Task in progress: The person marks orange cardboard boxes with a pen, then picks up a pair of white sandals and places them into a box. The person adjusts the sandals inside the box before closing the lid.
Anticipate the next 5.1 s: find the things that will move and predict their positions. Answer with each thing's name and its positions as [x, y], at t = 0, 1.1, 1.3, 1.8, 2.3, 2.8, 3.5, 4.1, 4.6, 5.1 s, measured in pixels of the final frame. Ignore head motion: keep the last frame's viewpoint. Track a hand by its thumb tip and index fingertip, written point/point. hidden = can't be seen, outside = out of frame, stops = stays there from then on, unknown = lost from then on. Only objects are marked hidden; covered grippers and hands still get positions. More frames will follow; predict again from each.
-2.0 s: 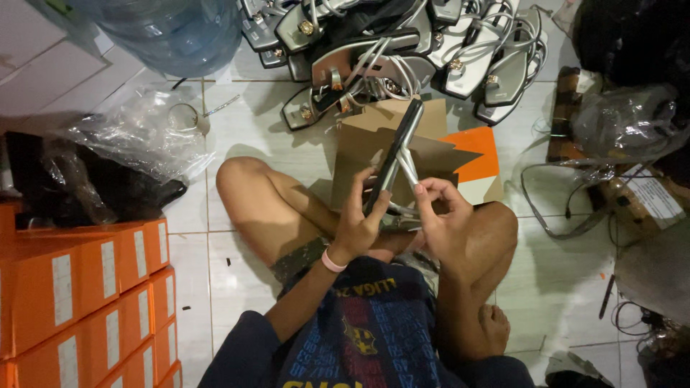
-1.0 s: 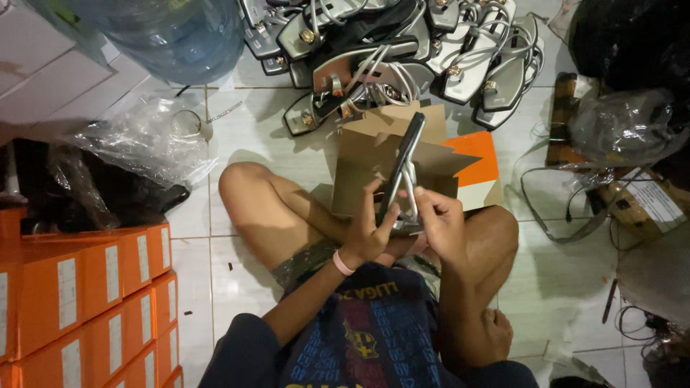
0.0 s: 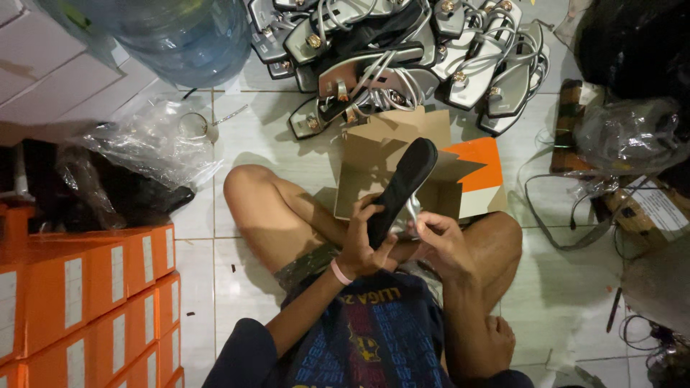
silver-white strappy sandal with gold ornament: [401, 191] [394, 198] [394, 199] [392, 200] [393, 206] [407, 215] [407, 201] [390, 203] [392, 195] [387, 201]
left hand: [398, 238]/[380, 205] [361, 197]/[384, 186] [359, 197]/[382, 186] [359, 196]/[381, 188] [356, 200]/[376, 192] [364, 174]/[378, 174] [389, 198]/[381, 179] [410, 212]/[410, 216] [395, 204]/[397, 176] [383, 218]/[374, 156]
right hand: [420, 226]/[414, 226] [403, 226]/[408, 208] [397, 227]/[402, 209] [415, 220]/[422, 211] [409, 236]/[424, 204] [455, 197]/[457, 169] [434, 207]/[451, 198] [425, 229]/[432, 208] [436, 211]/[442, 180] [428, 221]/[435, 178]

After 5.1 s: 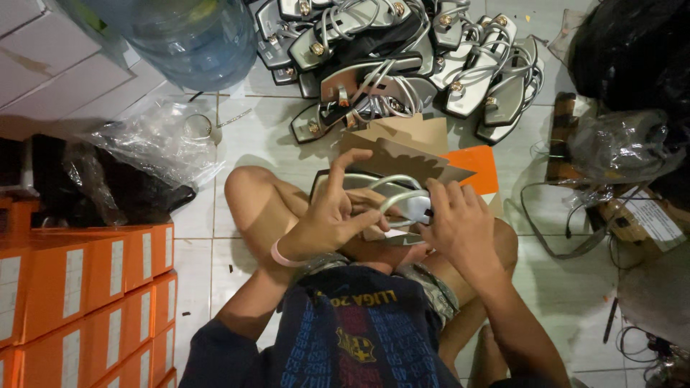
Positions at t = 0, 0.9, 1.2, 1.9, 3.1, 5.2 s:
silver-white strappy sandal with gold ornament: [384, 200] [382, 214] [381, 197] [390, 246] [373, 212] [416, 221]
left hand: [379, 216]/[372, 156] [371, 237]/[363, 187] [400, 227]/[373, 197] [401, 224]/[403, 209] [369, 197]/[370, 181] [427, 212]/[440, 195]
right hand: [423, 223]/[430, 180] [415, 214]/[410, 191] [426, 196]/[426, 180] [411, 219]/[411, 189] [404, 217]/[406, 199] [426, 245]/[426, 245]

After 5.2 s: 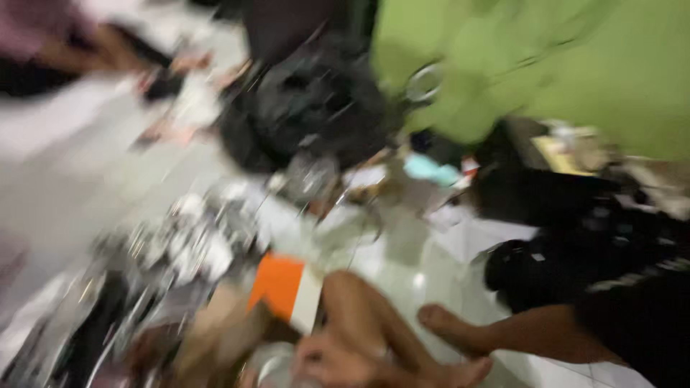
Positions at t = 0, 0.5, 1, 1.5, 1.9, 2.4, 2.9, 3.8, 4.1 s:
silver-white strappy sandal with gold ornament: [276, 369] [251, 362] [237, 382] [258, 372] [259, 372] [252, 368] [247, 376] [270, 363] [268, 365]
left hand: [275, 352]/[265, 333] [250, 362]/[241, 346] [251, 374]/[231, 358] [266, 371]/[261, 374] [257, 387]/[250, 384] [266, 370]/[256, 373] [241, 373]/[230, 369] [265, 359]/[261, 361] [244, 376]/[238, 372]
right hand: [300, 369]/[302, 368] [287, 367]/[264, 346] [264, 365]/[251, 353] [279, 363]/[270, 356] [271, 366]/[264, 355] [271, 351]/[258, 342] [268, 343]/[255, 328] [276, 335]/[235, 326] [282, 329]/[248, 321]

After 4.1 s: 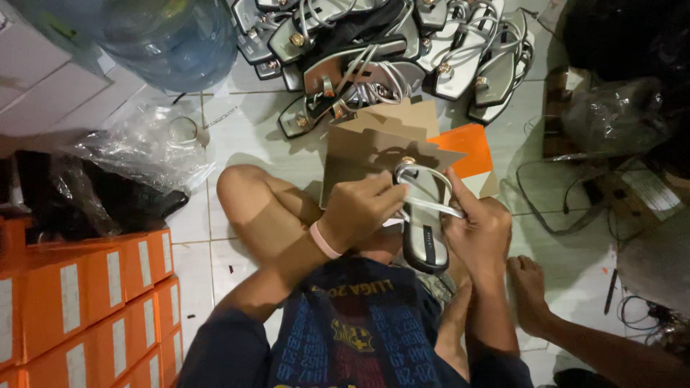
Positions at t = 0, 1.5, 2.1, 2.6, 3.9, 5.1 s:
silver-white strappy sandal with gold ornament: [418, 214] [397, 207] [416, 207] [415, 205] [401, 191] [388, 219]
left hand: [402, 198]/[403, 190] [400, 211]/[393, 208] [393, 208]/[388, 194] [421, 247]/[420, 213] [400, 240]/[383, 195] [400, 220]/[396, 214]
right hand: [452, 207]/[449, 169] [428, 203]/[423, 169] [434, 180]/[431, 163] [431, 210]/[455, 161] [432, 213]/[429, 209] [408, 222]/[409, 215]

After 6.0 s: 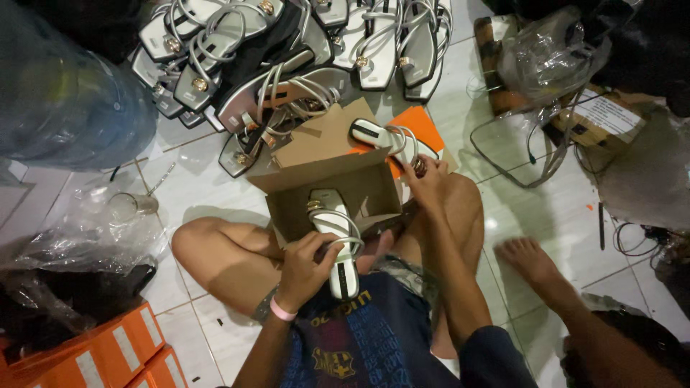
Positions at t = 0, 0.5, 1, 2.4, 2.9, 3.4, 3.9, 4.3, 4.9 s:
silver-white strappy sandal with gold ornament: [335, 242] [335, 248] [334, 244] [335, 227] [329, 230] [339, 227] [331, 230] stops
silver-white strappy sandal with gold ornament: [395, 143] [420, 150] [443, 138] [412, 139] stops
left hand: [341, 246]/[336, 240] [343, 249]/[341, 242] [339, 253]/[336, 243] [356, 243]/[360, 240] [352, 253]/[354, 261] [344, 260]/[347, 261] [347, 258]/[349, 256] [339, 262]/[342, 263] [343, 251]/[339, 254]
right hand: [405, 162]/[419, 153] [445, 142]/[442, 136] [470, 124]/[468, 118] [361, 258]/[351, 219] [362, 258]/[350, 229] [369, 251]/[350, 218] [354, 255]/[335, 220] [357, 253]/[347, 242] [343, 263]/[326, 217]

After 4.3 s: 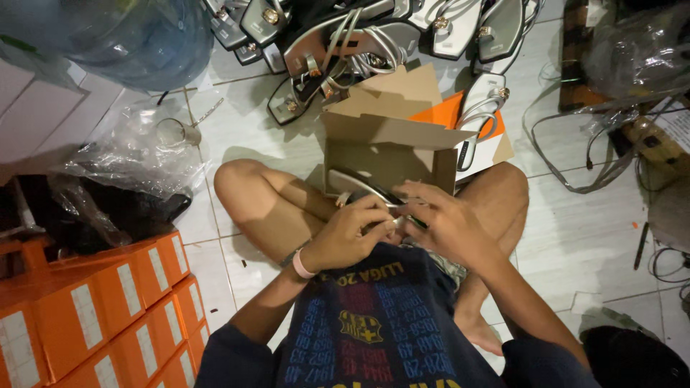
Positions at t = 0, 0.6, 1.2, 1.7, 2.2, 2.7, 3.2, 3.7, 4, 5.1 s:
silver-white strappy sandal with gold ornament: [379, 199] [381, 198] [384, 202] [375, 203] [379, 213] [387, 217] [391, 218] [386, 230] [388, 221] [363, 228]
left hand: [391, 229]/[392, 230] [392, 219]/[387, 221] [384, 227]/[385, 224] [400, 231]/[396, 234] [395, 231]/[391, 226] [394, 231]/[391, 227] [395, 229]/[389, 229] [390, 236]/[389, 228] [379, 235]/[377, 230] [372, 234]/[368, 229]
right hand: [408, 224]/[402, 210] [392, 231]/[387, 180] [413, 229]/[411, 202] [415, 234]/[401, 213] [422, 225]/[414, 211] [421, 230]/[412, 214] [421, 227]/[413, 206] [425, 234]/[411, 214] [433, 234]/[424, 218] [431, 238]/[415, 219]

